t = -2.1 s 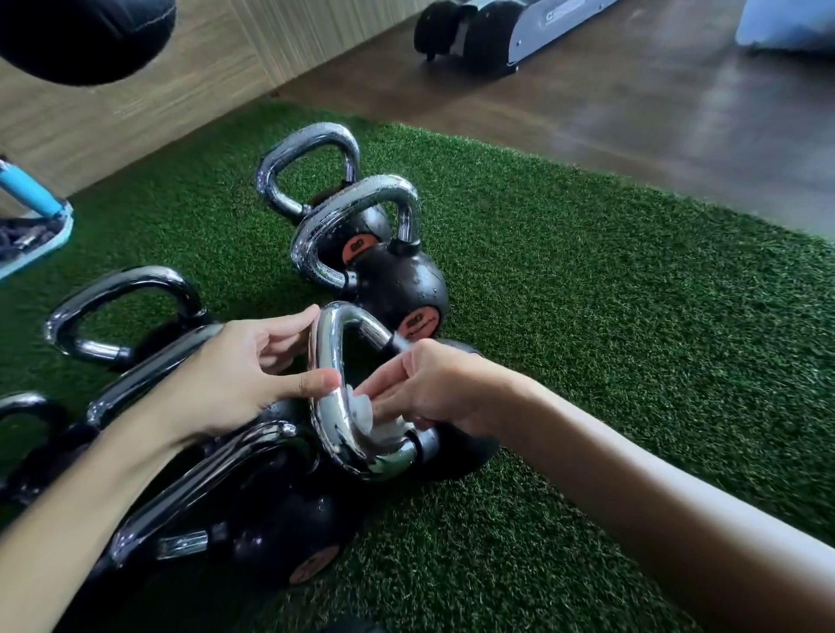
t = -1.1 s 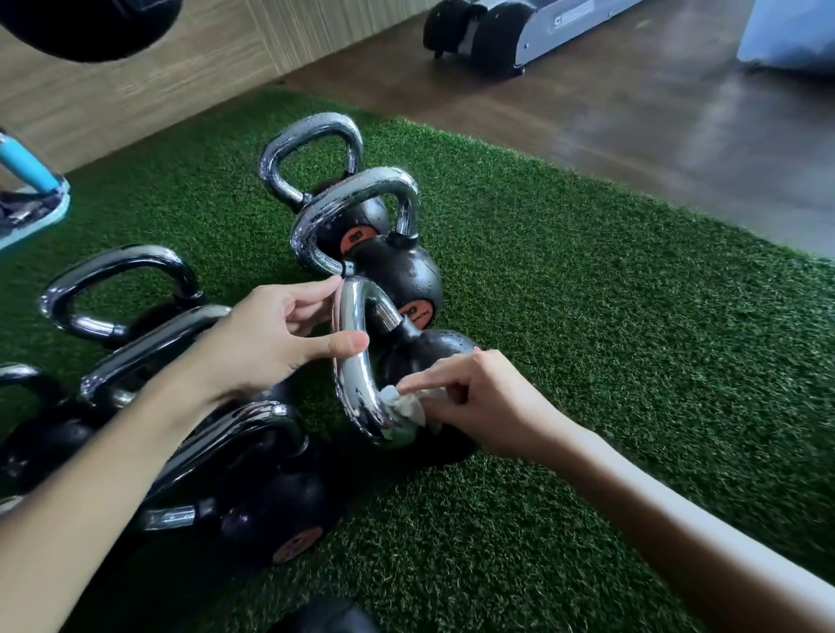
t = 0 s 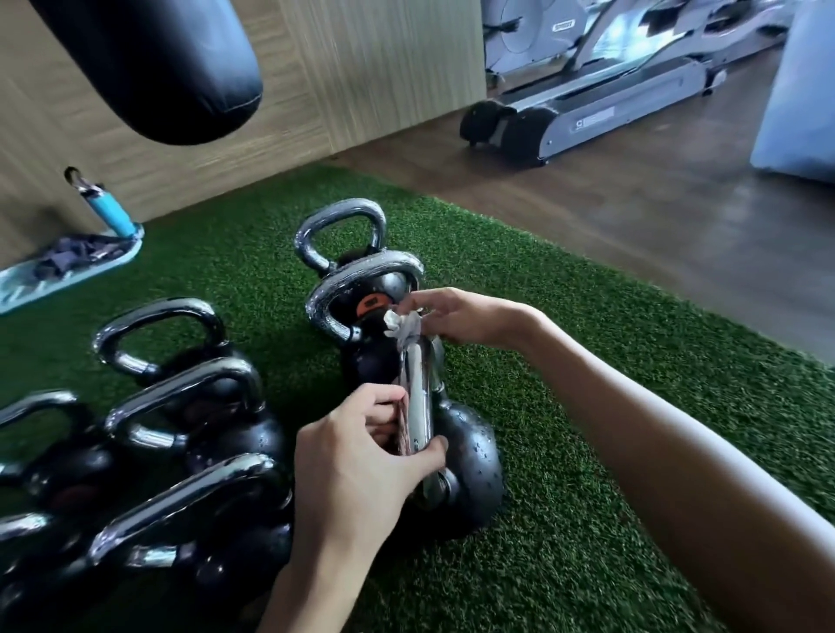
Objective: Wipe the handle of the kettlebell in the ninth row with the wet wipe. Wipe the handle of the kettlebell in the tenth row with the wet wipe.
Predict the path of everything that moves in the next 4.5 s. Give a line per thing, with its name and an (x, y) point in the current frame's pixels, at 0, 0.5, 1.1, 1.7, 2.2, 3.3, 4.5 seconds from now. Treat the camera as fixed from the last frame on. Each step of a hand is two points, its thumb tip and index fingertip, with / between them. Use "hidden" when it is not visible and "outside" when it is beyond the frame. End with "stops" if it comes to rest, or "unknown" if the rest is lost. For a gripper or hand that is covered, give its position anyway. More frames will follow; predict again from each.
white wet wipe: (403, 326) (463, 344) (392, 240) (347, 258) (357, 259) (432, 288) (346, 261)
black kettlebell with chrome handle: (374, 333) (374, 333) (376, 336) (361, 337) (367, 326) (395, 312) (380, 320)
left hand: (451, 449)/(413, 397) (389, 448)/(387, 397) (337, 279)/(325, 259) (335, 280)/(330, 268) (337, 280)/(328, 271) (359, 278)/(353, 262) (340, 256)/(328, 242)
right hand: (418, 328)/(404, 327) (458, 344)/(451, 338) (396, 235)/(390, 230) (339, 264)/(345, 255) (355, 258)/(352, 248) (430, 284)/(432, 284) (367, 252)/(360, 235)

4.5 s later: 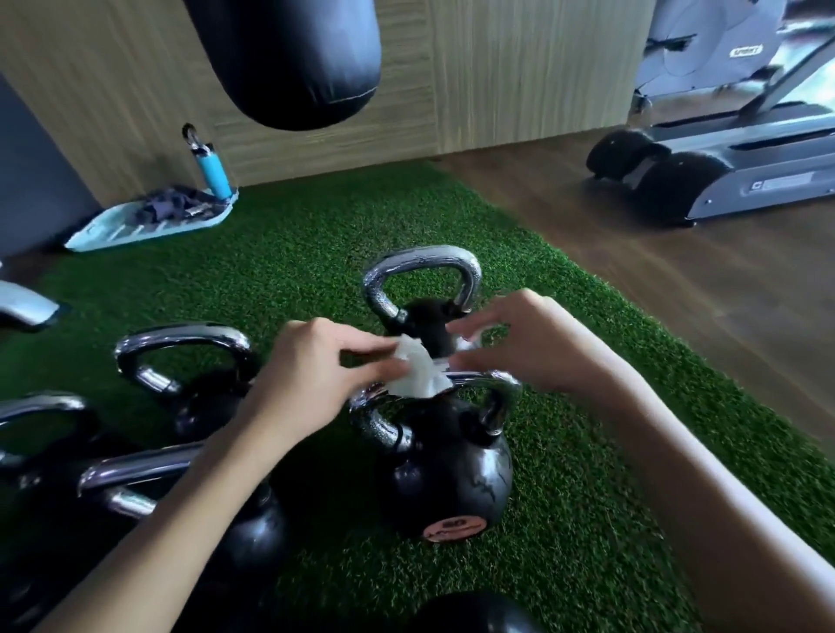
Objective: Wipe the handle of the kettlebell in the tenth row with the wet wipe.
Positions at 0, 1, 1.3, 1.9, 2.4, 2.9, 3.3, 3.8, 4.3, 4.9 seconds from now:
white wet wipe: (417, 371) (369, 419) (372, 430) (407, 375) (412, 383) (405, 365) (455, 405) (488, 463) (479, 373) (524, 394)
black kettlebell with chrome handle: (441, 450) (432, 460) (428, 462) (434, 448) (437, 453) (443, 450) (456, 457) (459, 448) (459, 459) (480, 454)
left hand: (410, 366)/(400, 333) (349, 430)/(336, 408) (361, 442)/(345, 433) (394, 376)/(390, 367) (401, 390)/(398, 397) (414, 358)/(399, 360) (474, 414)/(461, 409) (493, 472)/(489, 452) (471, 398)/(465, 358) (495, 372)/(448, 371)
right hand: (450, 362)/(446, 326) (410, 391)/(403, 353) (418, 382)/(407, 353) (435, 377)/(474, 384) (449, 400)/(456, 355) (477, 380)/(463, 368) (476, 378)/(462, 359) (479, 381)/(467, 364) (481, 400)/(477, 346) (527, 414)/(510, 412)

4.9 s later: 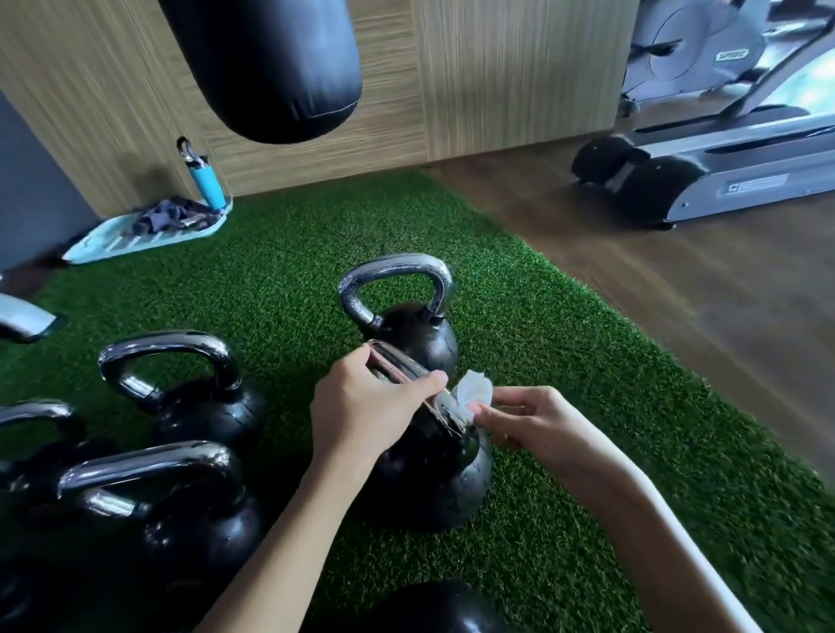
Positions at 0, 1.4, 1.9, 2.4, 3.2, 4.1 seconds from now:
white wet wipe: (472, 393) (426, 347) (427, 346) (417, 361) (433, 475) (415, 419)
left hand: (444, 373)/(402, 373) (415, 424)/(404, 346) (417, 419)/(414, 338) (416, 437)/(412, 339) (418, 437)/(415, 342) (428, 442)/(418, 343)
right hand: (472, 412)/(460, 410) (425, 363)/(425, 326) (431, 358)/(427, 326) (427, 364)/(425, 347) (442, 474)/(435, 456) (417, 425)/(412, 409)

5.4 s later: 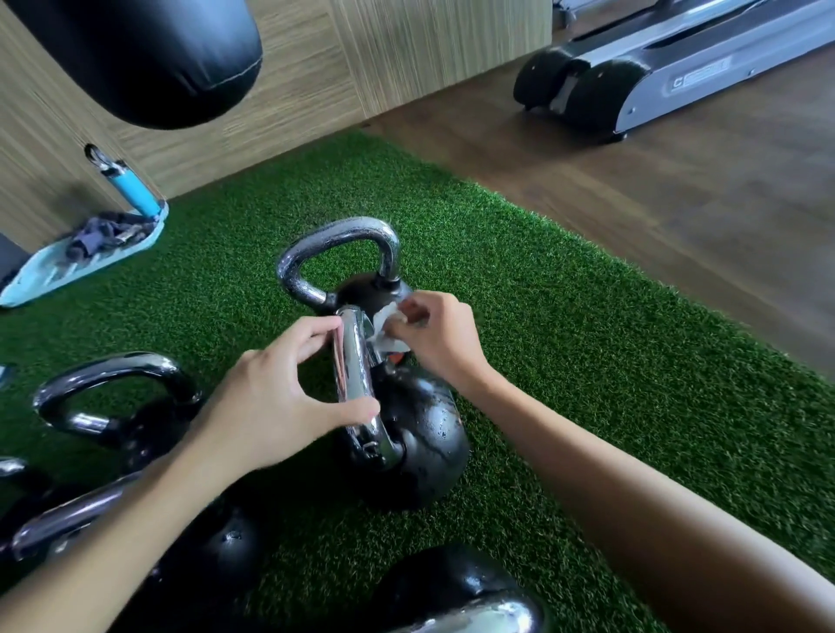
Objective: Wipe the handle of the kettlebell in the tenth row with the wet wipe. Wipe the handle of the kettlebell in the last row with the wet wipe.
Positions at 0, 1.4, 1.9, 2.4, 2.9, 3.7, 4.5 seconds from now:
white wet wipe: (389, 329) (413, 339) (398, 286) (343, 220) (330, 228) (333, 234) (355, 228)
black kettlebell with chrome handle: (402, 420) (395, 428) (382, 410) stops
black kettlebell with chrome handle: (361, 287) (361, 287) (361, 287) (358, 301) (357, 306) (354, 303) (364, 296)
left hand: (385, 410)/(348, 321) (296, 417)/(294, 375) (282, 296)/(272, 294) (309, 256)/(299, 232) (303, 248)/(302, 234) (301, 245)/(301, 230) (323, 234)/(322, 221)
right hand: (385, 323)/(392, 317) (419, 362)/(396, 315) (395, 288)/(383, 266) (345, 219)/(333, 200) (334, 221)/(318, 216) (319, 226)/(318, 218) (342, 222)/(337, 207)

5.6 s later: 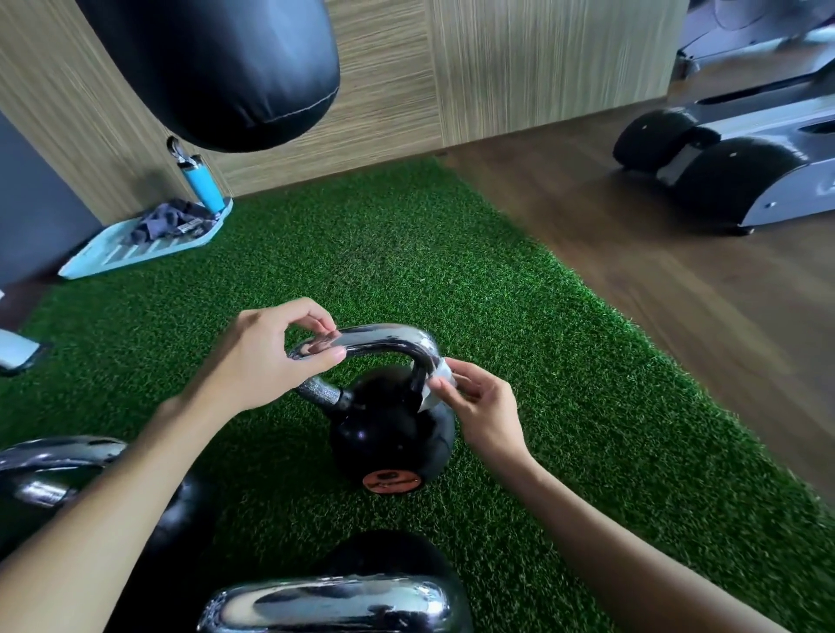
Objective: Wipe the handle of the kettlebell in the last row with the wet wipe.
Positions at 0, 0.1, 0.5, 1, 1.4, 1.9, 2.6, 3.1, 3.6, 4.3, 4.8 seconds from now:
white wet wipe: (437, 384) (440, 375) (429, 334) (315, 333) (337, 340) (302, 349) (282, 378) (311, 408) (303, 412) (292, 385) (289, 368)
black kettlebell with chrome handle: (388, 411) (387, 410) (379, 413) (370, 418) (372, 419) (369, 419) (368, 422) (368, 421) stops
left hand: (342, 354)/(332, 335) (342, 353)/(334, 334) (349, 341)/(348, 320) (315, 326)/(311, 319) (339, 333)/(336, 344) (294, 345)/(300, 325) (274, 366)/(269, 364) (305, 410)/(302, 407) (295, 398)/(290, 401) (281, 383)/(281, 384) (282, 359)/(277, 359)
right hand: (429, 381)/(439, 359) (431, 378)/(439, 354) (426, 345)/(442, 318) (340, 308)/(340, 300) (362, 344)/(356, 316) (369, 343)/(361, 317) (365, 344)/(362, 316) (382, 349)/(363, 315) (412, 359)/(406, 339) (411, 356)/(409, 325) (382, 354)/(388, 293)

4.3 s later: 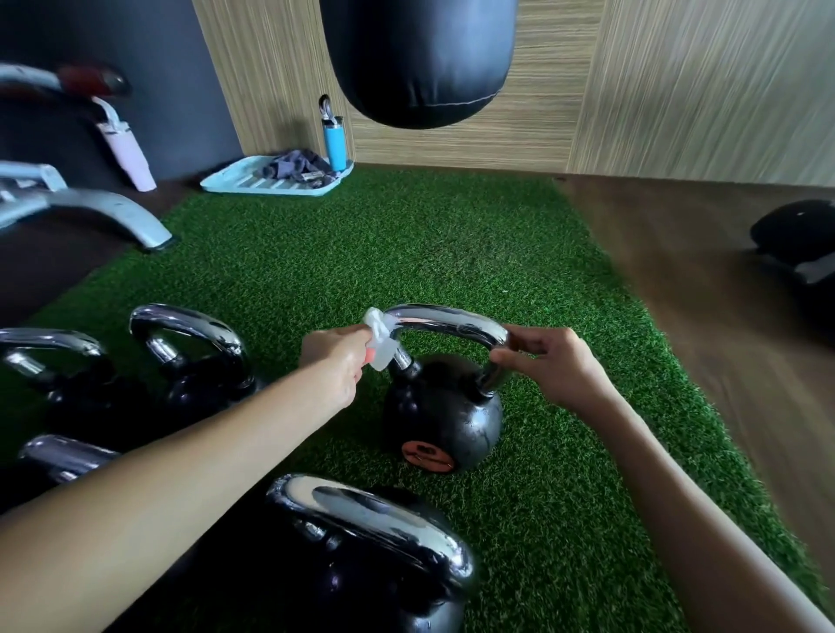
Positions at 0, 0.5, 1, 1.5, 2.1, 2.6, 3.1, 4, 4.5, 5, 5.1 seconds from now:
white wet wipe: (380, 338) (386, 322) (465, 333) (480, 347) (484, 306) (488, 335) (488, 344) (444, 338) (414, 384) (482, 296) (481, 293)
black kettlebell with chrome handle: (442, 392) (446, 394) (445, 394) (443, 393) (446, 382) (444, 384) (443, 384) (432, 389) (427, 383) (442, 386) (443, 384)
left hand: (372, 333)/(371, 333) (384, 312)/(379, 311) (413, 326)/(420, 298) (406, 324)/(407, 298) (410, 361)/(404, 323) (399, 376)/(424, 327) (389, 375)/(422, 317) (393, 374)/(425, 310) (394, 373)/(429, 313) (427, 355)/(412, 318) (427, 361)/(412, 318)
right hand: (493, 351)/(498, 324) (474, 338)/(494, 289) (464, 319)/(468, 293) (497, 343)/(494, 322) (490, 300)/(492, 279) (482, 337)/(487, 329) (487, 328)/(495, 329) (442, 323)/(449, 331) (411, 379)/(420, 380) (488, 292)/(484, 275) (485, 293)/(474, 282)

